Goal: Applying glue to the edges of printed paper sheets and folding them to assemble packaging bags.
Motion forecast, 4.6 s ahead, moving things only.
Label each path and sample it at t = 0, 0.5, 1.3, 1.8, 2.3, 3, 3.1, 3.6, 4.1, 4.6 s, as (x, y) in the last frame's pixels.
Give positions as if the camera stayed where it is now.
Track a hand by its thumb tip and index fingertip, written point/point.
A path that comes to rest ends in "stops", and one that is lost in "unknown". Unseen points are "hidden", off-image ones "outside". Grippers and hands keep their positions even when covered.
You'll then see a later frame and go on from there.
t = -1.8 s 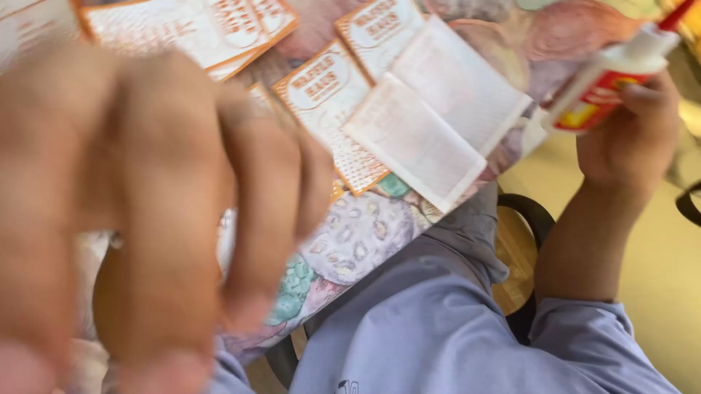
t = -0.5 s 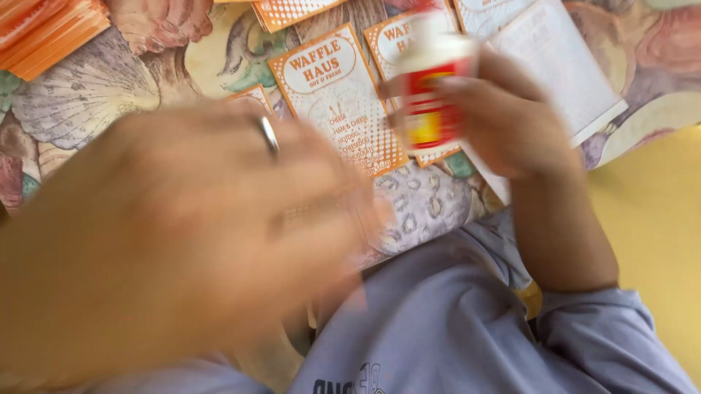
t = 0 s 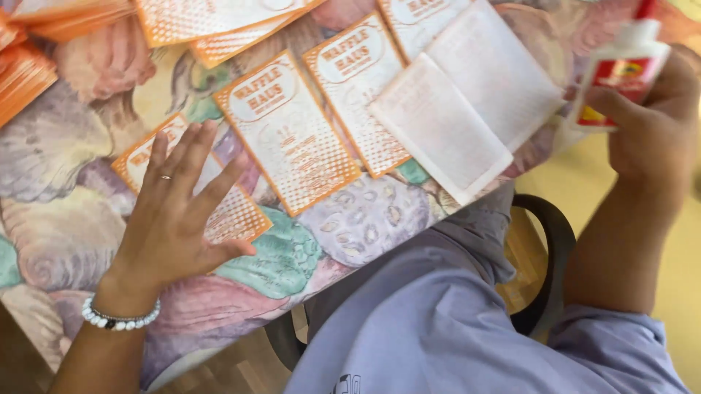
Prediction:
white glue bottle with red nozzle: (619, 79) (556, 85) outside outside (693, 172) (548, 184) (558, 183) (570, 178) (546, 184) (548, 183)
orange and white Waffle Haus paper bag: (466, 104) (462, 78) (464, 95) (474, 95) (470, 100) (463, 113) (462, 114) (465, 116) (469, 111) (464, 116)
left hand: (260, 248)/(250, 159) (445, 178)/(471, 130) (438, 198)/(459, 167) (444, 190)/(458, 167) (440, 194)/(457, 168) (439, 198)/(458, 182) (439, 198)/(456, 181) (439, 197)/(457, 181) (438, 201)/(456, 181) (440, 205)/(458, 181)
right hand: (586, 97)/(603, 69) (528, 104)/(551, 79) (689, 136)/(698, 126) unknown

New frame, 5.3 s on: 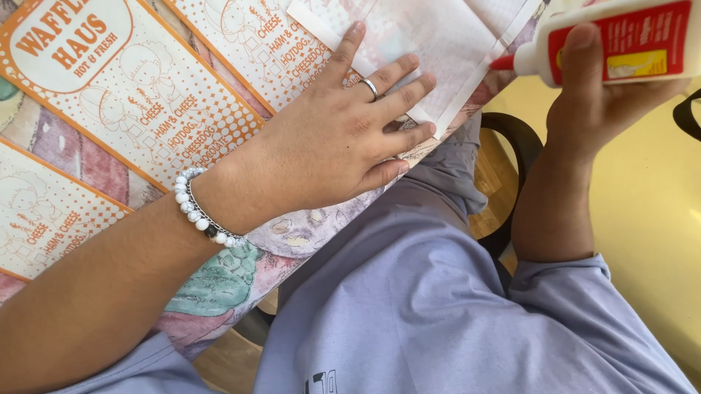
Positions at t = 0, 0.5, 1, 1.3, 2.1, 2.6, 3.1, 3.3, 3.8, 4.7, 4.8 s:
white glue bottle with red nozzle: (613, 46) (620, 36) (613, 45) (627, 35) (614, 53) (601, 65) (588, 78) (571, 111) (633, 83) (603, 109) (570, 118)
orange and white Waffle Haus paper bag: (422, 33) (420, 34) (423, 30) (422, 31) (421, 31) (417, 38) (418, 40) (417, 39) (425, 45) (393, 66) (389, 60)
left hand: (407, 168)/(428, 131) (408, 167)/(428, 130) (405, 169)/(428, 115) (405, 168)/(427, 117) (405, 171)/(427, 118) (402, 165)/(426, 118) (402, 163)/(430, 117) (402, 163)/(427, 118) (417, 144)/(456, 92) (389, 101)/(394, 26) (403, 125)/(426, 49)
right hand: (583, 34)/(664, 33) (600, 16)/(669, 23) (586, 29)/(658, 18) (598, 20)/(641, 4) (586, 37)/(645, 20) (571, 51)/(636, 35) (553, 70)/(607, 48) (534, 105)/(596, 79) (629, 70)/(661, 54) (578, 99)/(631, 76) (537, 115)/(589, 87)

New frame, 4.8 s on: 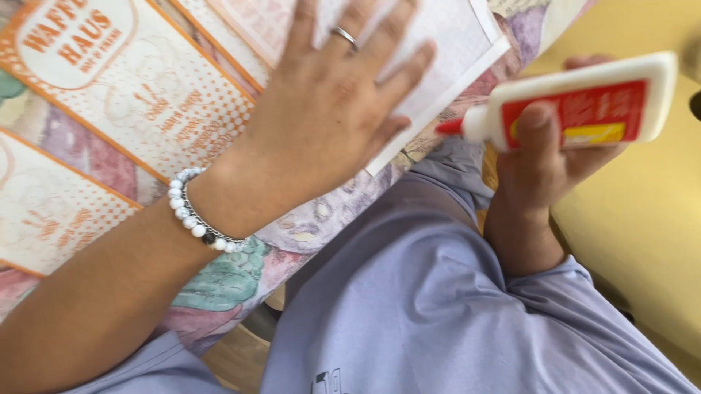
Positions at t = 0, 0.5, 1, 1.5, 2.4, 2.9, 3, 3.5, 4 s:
white glue bottle with red nozzle: (575, 107) (505, 130) (502, 142) (501, 130) (579, 79) (601, 65) (605, 56) (625, 37) (632, 34)
left hand: (403, 116)/(426, 38) (388, 147)/(414, 49) (384, 148)/(413, 48) (384, 148)/(413, 50) stops
right hand: (540, 104)/(594, 74) (463, 122)/(507, 97) (463, 133)/(515, 106) (466, 125)/(508, 97) (543, 61)/(589, 42) (569, 46)/(628, 35) (574, 38)/(631, 26) (606, 17)/(647, 21) (611, 15)/(665, 17)

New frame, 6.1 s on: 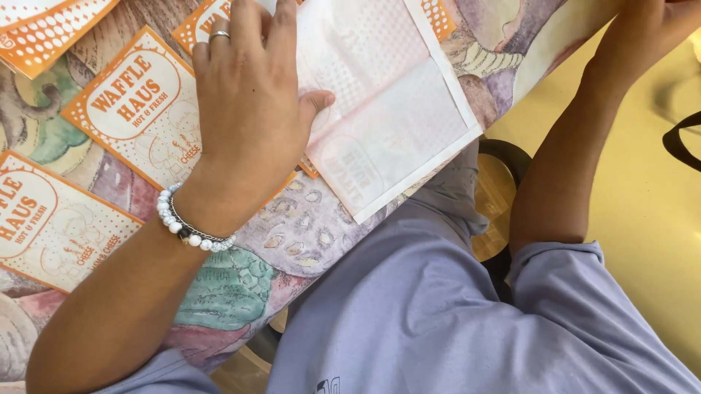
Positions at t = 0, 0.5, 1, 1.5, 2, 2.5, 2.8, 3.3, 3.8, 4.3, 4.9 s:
orange and white Waffle Haus paper bag: (372, 98) (435, 102) (422, 118) (461, 174) (459, 158) (460, 163) (471, 166) (446, 156) (443, 159) (437, 149) (461, 150)
left hand: (327, 102)/(292, 2) (401, 139)/(398, 30) (378, 130)/(388, 37) (442, 170)/(435, 80) (431, 130)/(434, 111) (427, 129)/(425, 112) (427, 133)/(426, 125) (389, 135)/(410, 110) (417, 208)/(418, 136) (417, 194)/(403, 138) (432, 144)/(398, 97)

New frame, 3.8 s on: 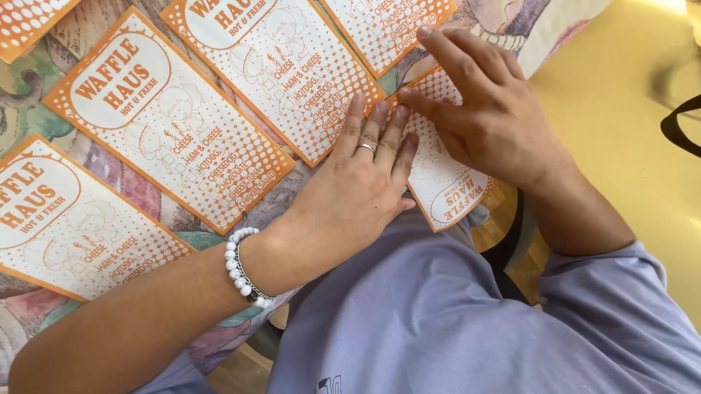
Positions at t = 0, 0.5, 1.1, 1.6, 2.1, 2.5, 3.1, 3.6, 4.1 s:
orange and white Waffle Haus paper bag: (440, 153) (434, 143) (454, 142) (472, 102) (465, 110) (465, 111) (468, 115) (460, 120) (461, 118)
left hand: (415, 204)/(415, 130) (415, 190)/(400, 133) (430, 138)/(395, 92) (404, 102)/(393, 98) (399, 93)/(394, 90) (401, 91)/(392, 90) (405, 98)/(395, 101) (404, 101)/(397, 103) (402, 138)/(418, 108)
right hand: (429, 96)/(404, 92) (516, 82)/(510, 52) (510, 176)/(560, 93) (555, 93)/outside (559, 59)/outside (566, 46)/outside (564, 50)/outside (569, 46)/(629, 6) (515, 31)/(520, 34)

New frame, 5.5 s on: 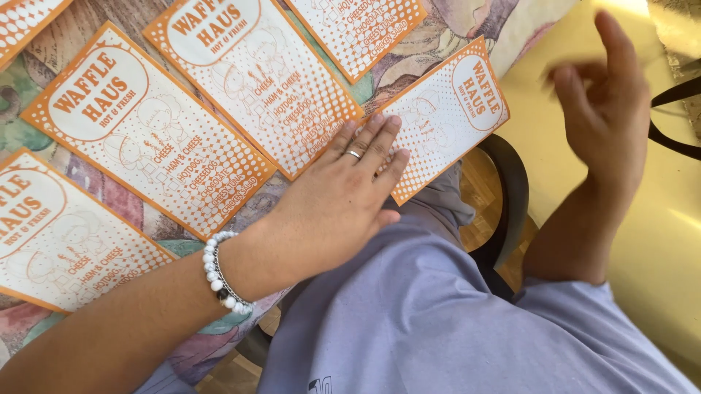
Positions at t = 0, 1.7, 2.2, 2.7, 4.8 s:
white glue bottle with red nozzle: hidden outside outside outside (617, 80)
orange and white Waffle Haus paper bag: (433, 120) outside stops
orange and white Waffle Haus paper bag: (60, 241) outside (16, 288) (22, 284) outside
orange and white Waffle Haus paper bag: (356, 24) (356, 24) (356, 24) outside (340, 58)
right hand: (568, 71)/(600, 17) (38, 269)/outside (384, 70)/outside outside (512, 100)/(601, 57)

